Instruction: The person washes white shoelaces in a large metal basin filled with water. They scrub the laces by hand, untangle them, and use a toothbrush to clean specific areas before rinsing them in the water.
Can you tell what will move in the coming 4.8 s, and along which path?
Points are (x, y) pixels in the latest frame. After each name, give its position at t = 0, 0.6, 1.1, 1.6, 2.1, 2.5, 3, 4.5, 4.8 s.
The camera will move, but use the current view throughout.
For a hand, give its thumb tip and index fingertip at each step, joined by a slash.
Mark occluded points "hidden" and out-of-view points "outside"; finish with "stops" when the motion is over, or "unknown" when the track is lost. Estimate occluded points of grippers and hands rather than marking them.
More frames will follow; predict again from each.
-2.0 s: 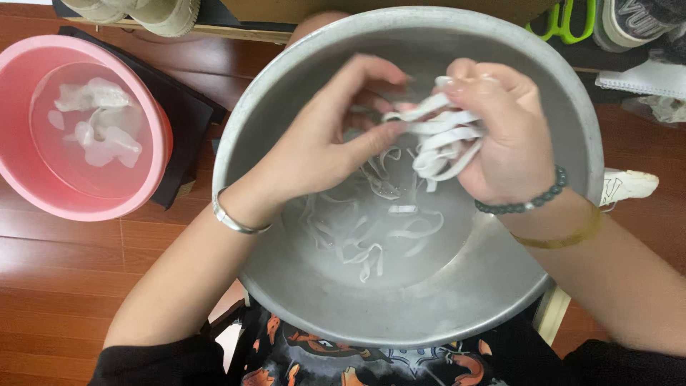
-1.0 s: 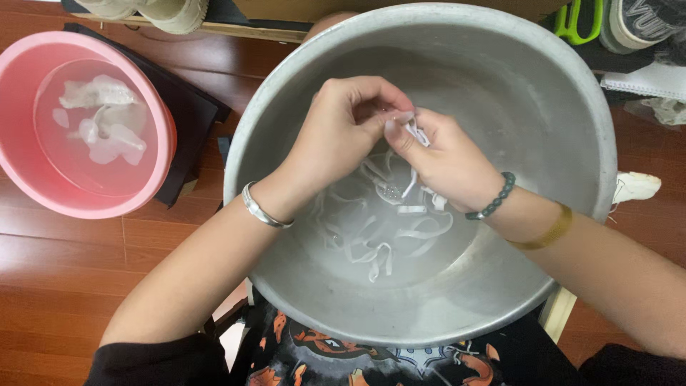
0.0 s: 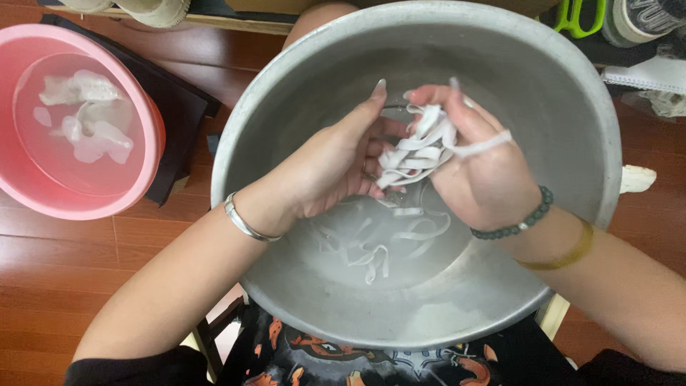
bunched white shoelace: (420, 145) (417, 143) (403, 142) (402, 126) (405, 135) (423, 114) (407, 142) (410, 136) (401, 148)
left hand: (376, 82)/(417, 139) (386, 147)/(399, 112) (388, 147)/(408, 129) (369, 139)/(382, 104) (377, 138)/(385, 131) (398, 119)/(401, 113) (391, 149)/(399, 128) (374, 103)/(405, 109) (381, 90)/(418, 109)
right hand: (459, 94)/(420, 101) (417, 165)/(413, 117) (421, 146)/(422, 142) (418, 157)/(414, 111) (413, 132)/(425, 137) (430, 112)/(409, 107) (408, 92)/(398, 128) (485, 93)/(400, 103) (441, 162)/(428, 87)

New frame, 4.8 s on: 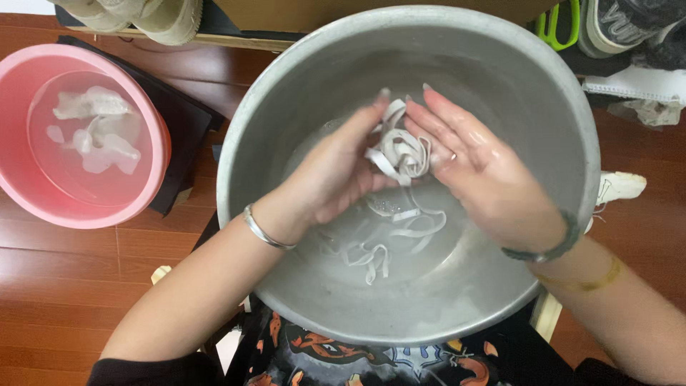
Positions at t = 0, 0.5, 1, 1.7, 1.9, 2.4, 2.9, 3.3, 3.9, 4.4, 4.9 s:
bunched white shoelace: (400, 150) (392, 173) (407, 138) (78, 180) (80, 179) (149, 176) (89, 178) (106, 176) (131, 172) stops
knotted white shoelace: (418, 225) (418, 225) (418, 225) (418, 225) (418, 225) (418, 225) (418, 225) (418, 225) (412, 240) (431, 152) (426, 158)
left hand: (380, 97)/(415, 114) (407, 120)/(415, 147) (419, 165)/(402, 133) (105, 175)/(71, 162) (87, 174)/(78, 173) (135, 174)/(139, 170) (134, 175)/(122, 160) (92, 131)/(82, 133) (383, 182)/(393, 159) (398, 173)/(412, 149) (402, 172)/(393, 185)
right hand: (437, 162)/(424, 94) (392, 204)/(393, 105) (421, 177)/(409, 108) (95, 158)/(88, 149) (85, 163)/(80, 155) (123, 165)/(110, 151) (46, 174)/(27, 167) (180, 159)/(150, 156) (392, 220)/(386, 201) (453, 143)/(455, 135) (458, 149)/(454, 139)

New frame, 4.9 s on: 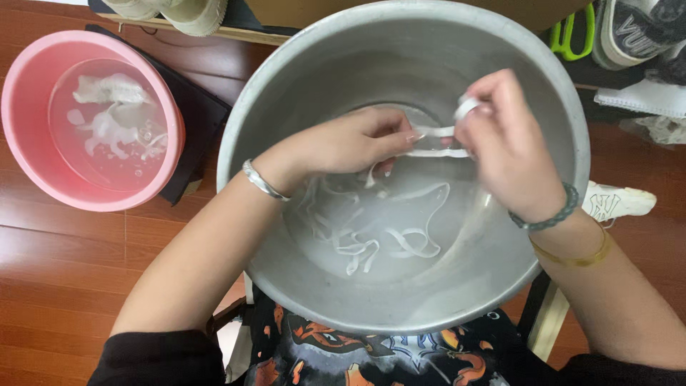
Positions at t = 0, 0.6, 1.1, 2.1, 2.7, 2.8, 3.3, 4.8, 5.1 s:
knotted white shoelace: (437, 139) (395, 150) (395, 143) (412, 152) (406, 160) (404, 162) (404, 162) (413, 152) (411, 146)
left hand: (413, 139)/(404, 155) (372, 138)/(375, 135) (367, 135)/(380, 127) (401, 148)/(411, 138) (397, 150)/(410, 140) (390, 148)/(405, 141) (389, 148)/(404, 142) (396, 143)/(401, 142) (388, 136)/(398, 123)
right hand: (469, 115)/(465, 107) (436, 163)/(441, 162) (454, 164)/(446, 148) (449, 141)/(460, 138) (415, 168)/(426, 166) (419, 173)/(427, 172) (415, 176)/(416, 169) (416, 167)/(428, 148) (436, 153)/(443, 147)

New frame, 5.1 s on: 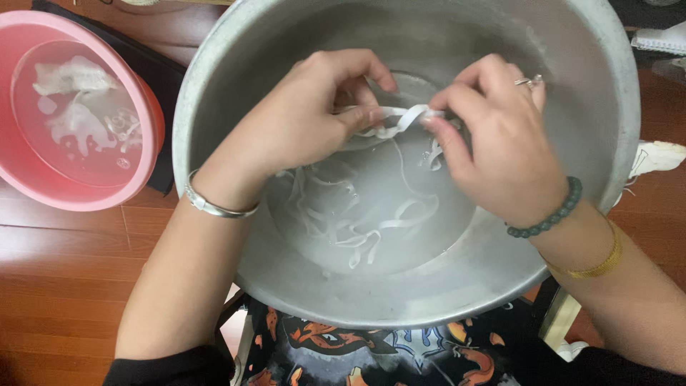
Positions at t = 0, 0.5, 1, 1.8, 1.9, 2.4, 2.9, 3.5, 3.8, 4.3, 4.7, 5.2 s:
knotted white shoelace: (407, 117) (421, 98) (424, 109) (424, 115) (427, 113) (419, 96) (424, 93) (408, 103) (398, 99) (379, 105) (389, 106) (404, 103)
left hand: (374, 112)/(384, 95) (351, 92)/(355, 79) (414, 120)/(427, 59) (411, 111)/(412, 104) (405, 114)/(405, 102) (393, 103)/(389, 94) (400, 112)/(390, 118) (356, 101)/(367, 92) (339, 89)/(351, 75) (337, 90)/(340, 83) (353, 97)/(355, 85) (395, 110)/(383, 118)
right hand: (432, 127)/(440, 120) (469, 101)/(475, 112) (447, 102)/(448, 92) (425, 119)/(424, 102) (426, 118)/(424, 104) (432, 111)/(440, 89) (416, 130)/(420, 112) (423, 132)/(428, 133) (440, 152)/(440, 158) (427, 211)/(440, 211) (422, 222)/(441, 218) (403, 131)/(403, 127)

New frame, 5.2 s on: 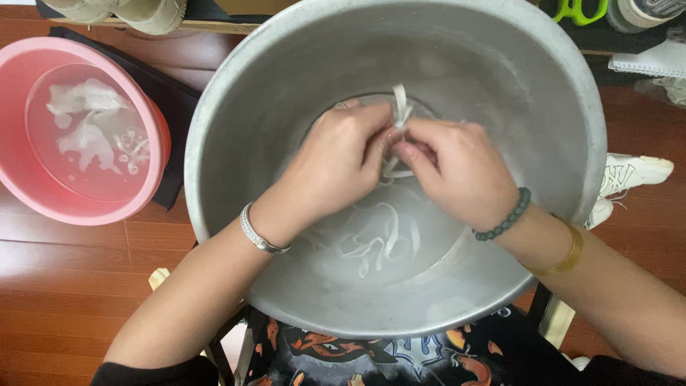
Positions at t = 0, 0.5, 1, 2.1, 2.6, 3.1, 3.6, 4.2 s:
knotted white shoelace: (400, 124) (390, 156) (395, 160) (409, 147) (410, 150) (413, 128) (418, 131) (424, 135)
left hand: (391, 131)/(381, 138) (363, 119)/(364, 111) (354, 115)/(359, 103) (402, 135)/(387, 138) (398, 137)/(384, 142) (398, 140)/(404, 130) (412, 155)/(408, 139) (398, 141)/(406, 138)
right hand: (399, 150)/(399, 146) (419, 205)/(417, 207) (445, 225)/(440, 227) (411, 160)/(422, 173) (414, 162)/(431, 174) (423, 142)/(417, 118) (428, 141)/(425, 121) (436, 139)/(429, 119)

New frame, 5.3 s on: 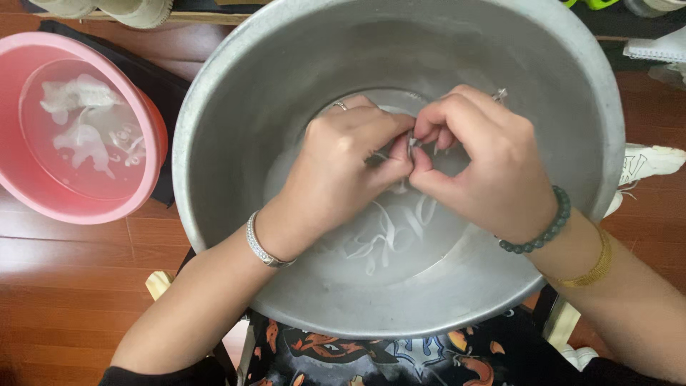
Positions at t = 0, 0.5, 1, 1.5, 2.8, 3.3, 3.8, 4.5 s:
knotted white shoelace: (412, 145) (414, 137) (413, 135) (408, 152) (405, 110) (407, 115) (414, 118) (416, 128)
left hand: (406, 145)/(411, 128) (401, 142)/(408, 118) (403, 141)/(397, 123) (384, 158)/(394, 136) (396, 137)/(386, 134) (395, 145)/(394, 130) (407, 133)/(404, 118) (397, 141)/(393, 124)
right hand: (416, 147)/(425, 130) (423, 141)/(429, 130) (421, 142)/(429, 127) (419, 142)/(423, 131) (414, 129)/(415, 101) (420, 128)/(416, 101) (418, 121)/(423, 104) (419, 134)/(422, 120)

